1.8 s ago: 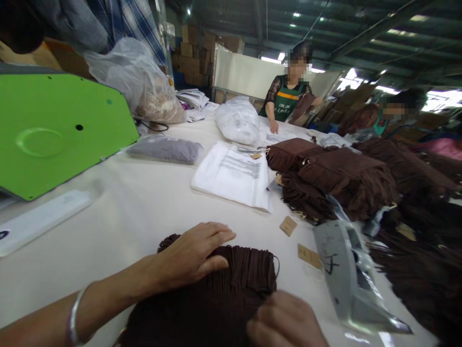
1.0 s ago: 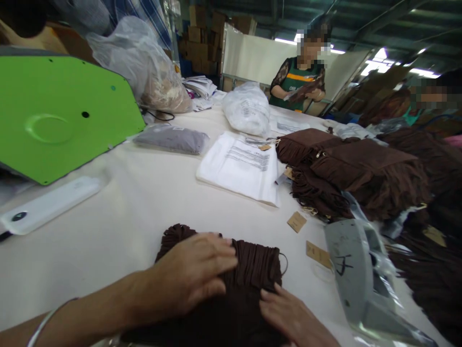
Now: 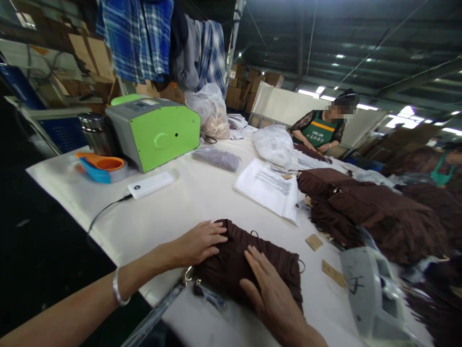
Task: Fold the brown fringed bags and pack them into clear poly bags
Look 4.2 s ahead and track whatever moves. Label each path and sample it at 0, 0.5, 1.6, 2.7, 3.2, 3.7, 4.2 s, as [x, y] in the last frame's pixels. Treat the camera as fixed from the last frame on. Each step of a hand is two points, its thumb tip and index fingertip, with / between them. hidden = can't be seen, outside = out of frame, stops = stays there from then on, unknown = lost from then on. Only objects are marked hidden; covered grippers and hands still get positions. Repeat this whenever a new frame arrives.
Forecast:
brown fringed bag with wrist strap: [244, 270] [246, 277] [242, 275] [250, 274] [250, 272] [253, 272] [248, 270]
left hand: [218, 249]/[228, 241] [214, 256]/[218, 256] [222, 231]/[225, 234] [250, 231]/[255, 228] [257, 238]/[260, 243] [256, 272]/[262, 269] [281, 263]/[289, 259]
right hand: [245, 280]/[245, 255] [230, 237]/[222, 235] [232, 234]/[230, 235] [310, 273]/[300, 266] [313, 274]/[301, 262] [305, 274]/[296, 264] [289, 299]/[280, 287]

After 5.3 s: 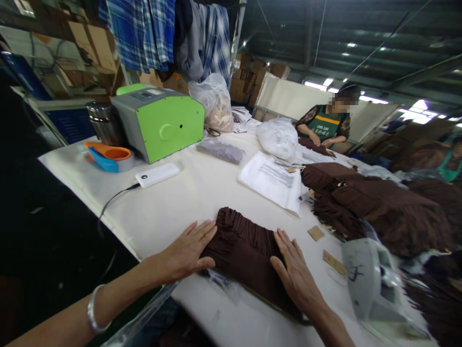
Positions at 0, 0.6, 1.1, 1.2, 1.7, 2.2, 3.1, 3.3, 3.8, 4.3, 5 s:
brown fringed bag with wrist strap: [249, 256] [250, 256] [251, 254] [251, 254] [257, 265] [256, 272] [245, 258] [248, 254] [254, 262] [254, 256] [254, 256]
kraft paper hang tag: hidden hidden hidden hidden hidden hidden hidden [155, 255] [190, 222] [194, 221] [210, 211]
left hand: [214, 258]/[218, 227] [234, 238]/[230, 210] [180, 240]/[167, 256] [155, 277]/[140, 291] [144, 290]/[148, 282] [195, 235]/[198, 235] [204, 263]/[204, 268] [183, 239]/[184, 242] [195, 215]/[199, 214] [190, 224]/[192, 219] [199, 213]/[202, 206]
right hand: [273, 258]/[276, 234] [267, 259]/[271, 233] [257, 269]/[261, 237] [251, 266]/[257, 235] [233, 276]/[231, 249] [200, 260]/[205, 242] [231, 225]/[230, 219] [225, 231]/[224, 223] [212, 274]/[206, 261] [241, 314]/[228, 306] [245, 311]/[237, 302]

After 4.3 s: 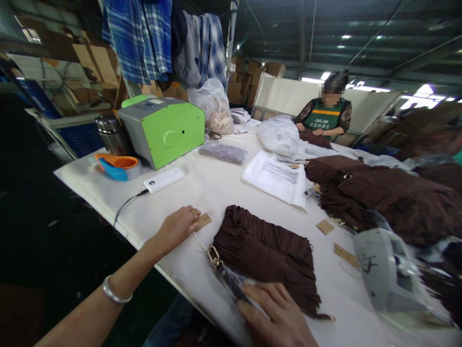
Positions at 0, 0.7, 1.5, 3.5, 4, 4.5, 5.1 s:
small translucent plastic packet: hidden hidden hidden hidden hidden outside [302, 289]
kraft paper hang tag: [202, 221] [209, 208] [239, 228] hidden hidden [235, 229] [235, 229]
left hand: [198, 225]/[200, 220] [206, 213]/[208, 206] [238, 238]/[235, 234] unknown
right hand: [254, 308]/[241, 301] [258, 304]/[250, 297] outside unknown

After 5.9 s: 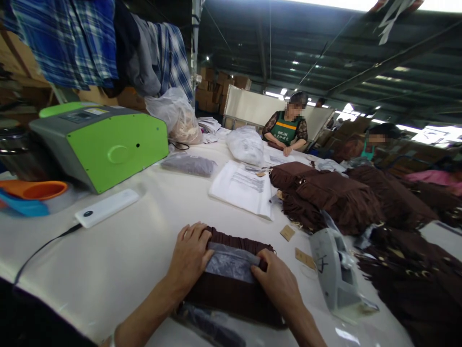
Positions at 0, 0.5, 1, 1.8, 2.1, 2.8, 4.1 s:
small translucent plastic packet: [232, 262] [227, 269] hidden hidden hidden [217, 248] [217, 248]
left hand: [208, 244]/[211, 238] [220, 236]/[221, 240] unknown
right hand: [260, 266]/[259, 263] [250, 253]/[245, 254] [249, 208]/[244, 207] [251, 202]/[249, 206] [247, 201]/[249, 202] [250, 196]/[251, 200] [278, 208]/[283, 207]

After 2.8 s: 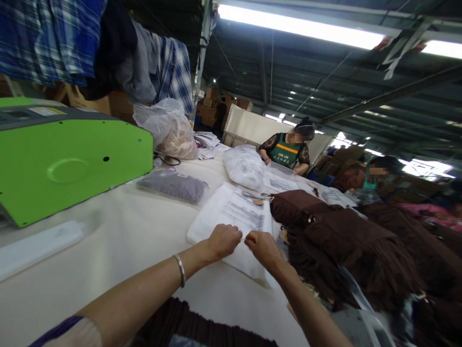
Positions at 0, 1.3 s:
large clear poly bag: [235, 222] [241, 241]
left hand: [236, 240]/[238, 240] [189, 219]/[191, 224]
right hand: [247, 241]/[248, 246] [289, 276]/[295, 270]

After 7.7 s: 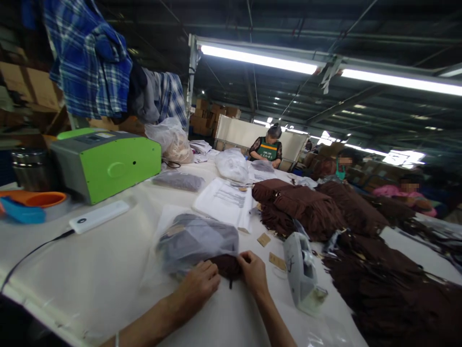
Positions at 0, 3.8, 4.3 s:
left hand: [215, 284]/[215, 285] [189, 286]/[187, 287] [191, 282]/[188, 284]

